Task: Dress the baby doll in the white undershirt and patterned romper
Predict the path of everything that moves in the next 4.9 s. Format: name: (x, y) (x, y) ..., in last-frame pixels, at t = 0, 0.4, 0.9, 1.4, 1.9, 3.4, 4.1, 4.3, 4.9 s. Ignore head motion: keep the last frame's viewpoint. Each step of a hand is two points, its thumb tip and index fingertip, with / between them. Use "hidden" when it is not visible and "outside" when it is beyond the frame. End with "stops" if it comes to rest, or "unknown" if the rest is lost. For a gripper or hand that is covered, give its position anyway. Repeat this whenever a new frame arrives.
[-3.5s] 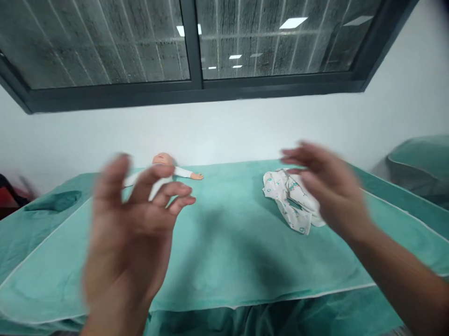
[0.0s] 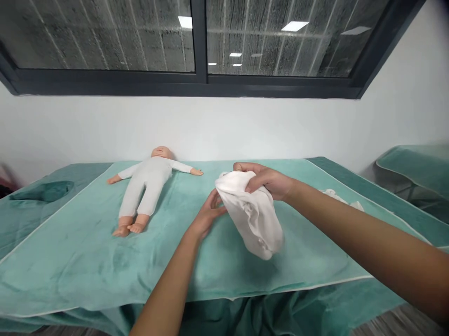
white baby shirt with printed sleeves: (253, 213) (245, 197) (217, 213) (216, 209) (215, 211) (224, 197) stops
left hand: (228, 203)/(225, 186) (197, 176)/(192, 177) (214, 169)/(216, 167) (208, 178)/(207, 178) (197, 180)/(201, 177) (208, 190)/(207, 177) (214, 184)/(205, 179) stops
right hand: (248, 192)/(247, 178) (266, 159)/(272, 156) (221, 187)/(216, 170) (235, 182)/(225, 182) (251, 183)/(244, 185) (235, 189)/(229, 174) (233, 183)/(230, 175) (232, 180)/(230, 174) (231, 179)/(230, 172)

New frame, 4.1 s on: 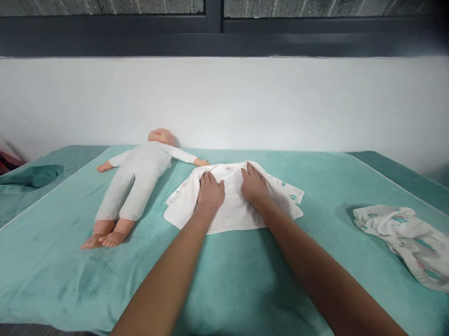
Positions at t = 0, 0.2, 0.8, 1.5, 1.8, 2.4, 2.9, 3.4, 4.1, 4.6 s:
left hand: (222, 182)/(211, 173) (222, 181)/(211, 171) (220, 181)/(212, 175) (240, 220)/(236, 205) (242, 235)/(244, 223) (245, 234)/(240, 239) (242, 227)/(237, 237) (241, 222)/(235, 234) (239, 222)/(235, 233) (235, 221)/(233, 232)
right hand: (247, 182)/(243, 170) (246, 178)/(243, 168) (244, 175)/(243, 167) (261, 222)/(258, 225) (262, 227)/(260, 226) (280, 218)/(277, 218) (297, 178)/(298, 176) (310, 166)/(307, 167) (283, 179)/(281, 170) (259, 183)/(256, 177)

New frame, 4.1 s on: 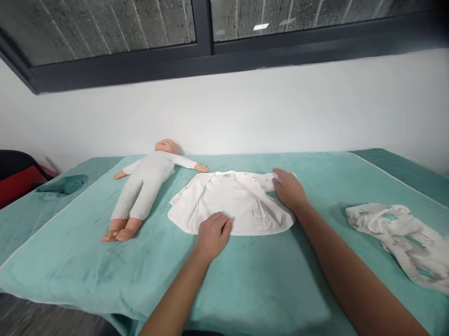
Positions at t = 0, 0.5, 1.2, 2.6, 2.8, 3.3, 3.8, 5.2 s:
baby doll: (149, 175) (149, 175) (149, 175) (149, 175) (149, 175) (149, 175) (149, 175) (159, 179)
white baby shirt with printed sleeves: (230, 202) (229, 203) (230, 205) (230, 209) (225, 206) (226, 207) (223, 206) (207, 214)
left hand: (230, 220)/(227, 230) (227, 219)/(225, 230) (171, 200)/(170, 203) (201, 223)/(200, 232) (201, 222)/(199, 232) (198, 221)/(197, 231) (197, 220)/(195, 232) unknown
right hand: (277, 180)/(275, 171) (251, 185)/(249, 179) (204, 194)/(204, 187) (216, 193)/(219, 182) (231, 187)/(235, 177) (218, 199)/(223, 186) (236, 191)/(240, 181) (153, 151)/(166, 158)

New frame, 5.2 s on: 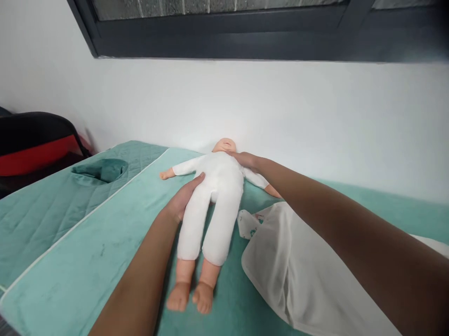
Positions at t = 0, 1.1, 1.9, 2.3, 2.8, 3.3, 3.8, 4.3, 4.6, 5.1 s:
baby doll: (219, 187) (401, 276) (405, 289) (386, 274) (391, 274) (365, 257) (363, 262) (352, 261) (354, 263) (349, 259)
white baby shirt with printed sleeves: (309, 271) (309, 271) (288, 260) (292, 260) (300, 264) (294, 261) (322, 241) (306, 235) (300, 227) (294, 229)
right hand: (224, 150)/(229, 161) (363, 195)/(350, 202) (317, 212)/(305, 205) (313, 211)/(313, 208) (352, 205)/(340, 197) (406, 228)/(394, 219) (400, 239)/(380, 214) (388, 235)/(375, 216) (398, 241)/(388, 217) (395, 239)/(383, 213)

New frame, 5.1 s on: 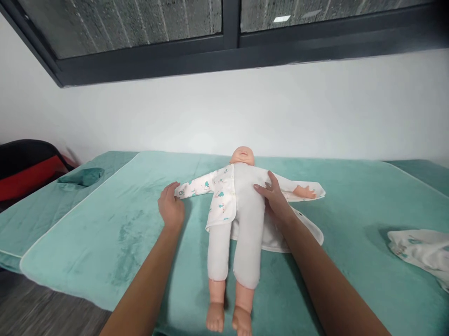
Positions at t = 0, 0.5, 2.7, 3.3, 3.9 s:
baby doll: (240, 203) (240, 202) (234, 188) (236, 202) (236, 202)
white baby shirt with printed sleeves: (222, 196) hidden (285, 204) (256, 181) (233, 195)
right hand: (255, 185)/(270, 173) (279, 180)/(276, 183) (303, 172)/(294, 169) (260, 204)/(252, 183) (265, 223)/(267, 204)

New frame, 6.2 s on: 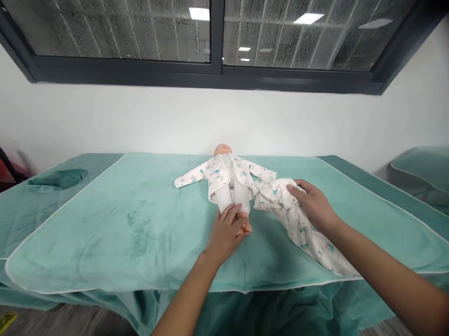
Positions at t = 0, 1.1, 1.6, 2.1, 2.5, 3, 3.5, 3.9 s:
baby doll: (230, 179) (244, 182) stops
patterned romper pants: (295, 217) (261, 194) (245, 188) (196, 206) (187, 238) (236, 238) (245, 230) (232, 227)
left hand: (248, 232)/(248, 222) (242, 171)/(238, 169) (227, 142)/(221, 143) (199, 133)/(201, 154) (161, 140)/(187, 155) (244, 194)/(235, 194) (263, 214)/(259, 199) (236, 182)/(237, 177)
right hand: (289, 186)/(288, 186) (252, 154)/(255, 156) (273, 125)/(263, 136) (211, 227)/(209, 229) (217, 216)/(210, 211) (243, 195)/(236, 193) (254, 163)/(239, 171) (242, 214)/(224, 204)

